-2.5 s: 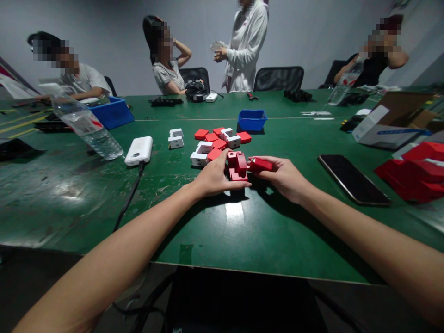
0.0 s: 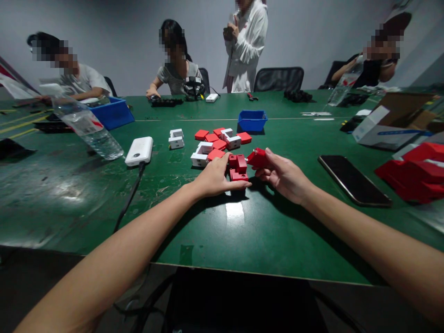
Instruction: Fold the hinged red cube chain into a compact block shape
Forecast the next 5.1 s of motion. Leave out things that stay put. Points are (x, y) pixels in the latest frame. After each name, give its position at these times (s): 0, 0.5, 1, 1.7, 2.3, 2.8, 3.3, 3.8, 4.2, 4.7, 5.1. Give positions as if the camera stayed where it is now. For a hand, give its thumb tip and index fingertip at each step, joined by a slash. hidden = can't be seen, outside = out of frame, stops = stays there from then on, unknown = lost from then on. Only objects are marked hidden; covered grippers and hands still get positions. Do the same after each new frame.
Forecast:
left hand: (251, 187)/(237, 162) (250, 186)/(237, 151) (251, 187)/(241, 158) stops
right hand: (263, 149)/(256, 157) (271, 144)/(260, 164) (260, 155)/(260, 166) (256, 160)/(257, 159) (254, 171)/(258, 145) (254, 175)/(259, 154) (254, 164)/(257, 153) (259, 154)/(256, 160) (258, 157)/(254, 165) (255, 160)/(256, 158) (252, 171)/(258, 147)

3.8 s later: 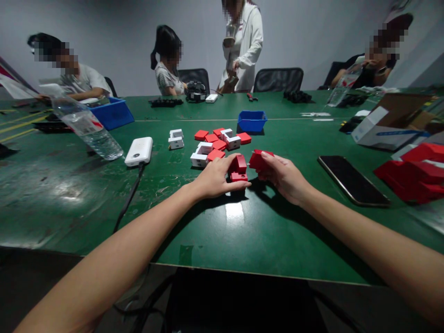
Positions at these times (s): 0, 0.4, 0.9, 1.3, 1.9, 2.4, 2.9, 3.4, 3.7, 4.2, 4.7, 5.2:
flat red block: (259, 161) (260, 161) (259, 164) (260, 160) (265, 164) (271, 160) (263, 159) (258, 162) (255, 156) (253, 160) stops
right hand: (259, 154)/(255, 160) (257, 157)/(253, 165) (255, 160)/(256, 159) (252, 171)/(257, 147) (252, 174)/(258, 153) (270, 163)/(263, 151) (260, 172)/(258, 151) (255, 171)/(259, 155) (256, 162)/(262, 155) (251, 168)/(258, 162) (253, 174)/(259, 164) (253, 167)/(256, 156)

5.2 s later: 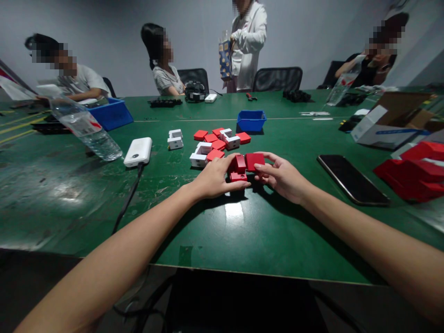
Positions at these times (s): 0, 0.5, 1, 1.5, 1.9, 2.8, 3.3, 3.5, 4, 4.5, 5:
right hand: (252, 167)/(255, 156) (251, 174)/(256, 156) (257, 155)/(258, 158) (256, 156)/(254, 159) (258, 155)/(258, 157) (257, 173)/(261, 159) (252, 173)/(253, 153) (251, 168)/(256, 152) (255, 160)/(251, 164) (252, 165)/(253, 161) (253, 176)/(260, 161)

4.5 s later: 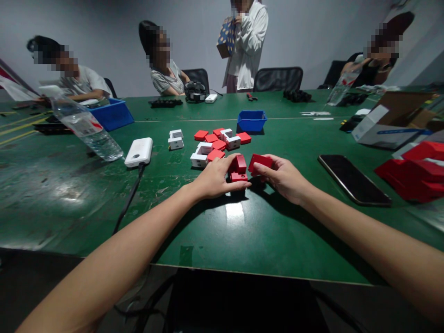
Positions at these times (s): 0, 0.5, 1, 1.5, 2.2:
right hand: (252, 165)/(253, 161) (254, 176)/(261, 161) (252, 170)/(255, 160) (252, 171)/(258, 158) (251, 174)/(253, 161)

